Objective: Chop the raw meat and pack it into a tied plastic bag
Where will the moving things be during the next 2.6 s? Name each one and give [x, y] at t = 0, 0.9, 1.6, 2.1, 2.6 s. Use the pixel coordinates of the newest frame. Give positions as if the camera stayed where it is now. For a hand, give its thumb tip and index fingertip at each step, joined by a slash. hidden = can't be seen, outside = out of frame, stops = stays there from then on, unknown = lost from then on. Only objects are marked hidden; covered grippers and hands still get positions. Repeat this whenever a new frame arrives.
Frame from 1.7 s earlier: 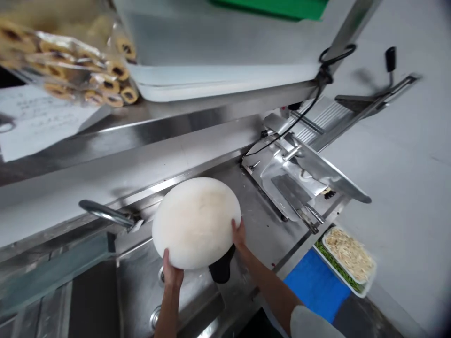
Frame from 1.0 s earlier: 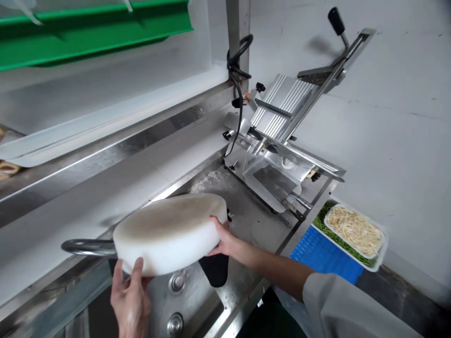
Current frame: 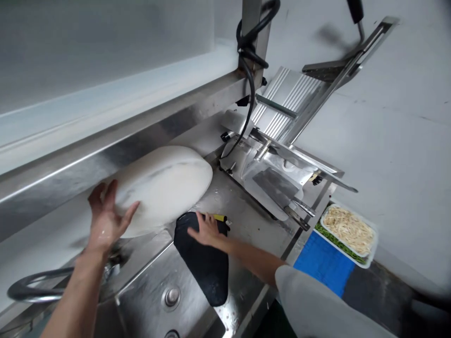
black and yellow cloth: [204, 253] [240, 224] [169, 286] [276, 239] [187, 306]
left hand: [142, 204]/[117, 182] [137, 216]/[101, 198] [143, 221]/[100, 205] [144, 299]/[123, 279] outside
right hand: [192, 226]/[198, 208] [240, 215]/[251, 202] [175, 277]/[164, 281] [287, 253]/[281, 246] [195, 334]/[190, 324]

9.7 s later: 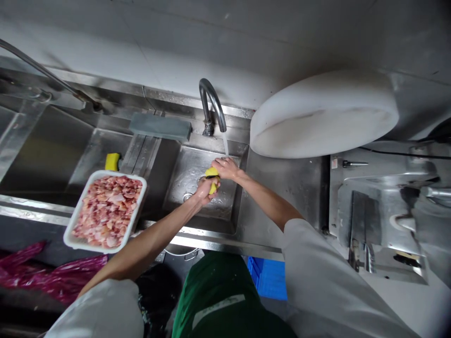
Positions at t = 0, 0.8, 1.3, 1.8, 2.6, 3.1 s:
black and yellow cloth: [211, 179] [220, 201] [222, 268] [213, 253] [297, 302] [291, 288]
left hand: [219, 184]/[218, 179] [228, 198]/[225, 205] [212, 299]/[211, 274] [199, 305]/[198, 274] [179, 329]/[183, 302] [198, 269]/[199, 254]
right hand: [213, 169]/[214, 167] [224, 196]/[217, 185] [239, 264]/[223, 266] [232, 261]/[219, 257] [281, 285]/[273, 284] [286, 285]/[273, 275]

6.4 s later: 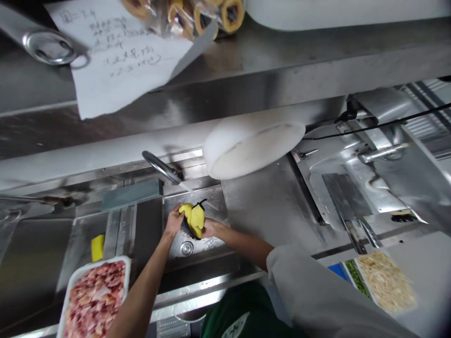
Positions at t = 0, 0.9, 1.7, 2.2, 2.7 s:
round white cutting board: [254, 146] [254, 146] [254, 146] [257, 151] [268, 144]
black and yellow cloth: [193, 219] [196, 231] [272, 182] [283, 163] [204, 218]
left hand: [186, 211]/[185, 205] [193, 237]/[194, 231] [221, 209]/[215, 205] [248, 143]/[241, 117] [267, 141]/[262, 114]
right hand: [187, 221]/[186, 228] [199, 235]/[199, 231] [270, 189]/[277, 189] [277, 167]/[280, 157] [208, 222]/[196, 214]

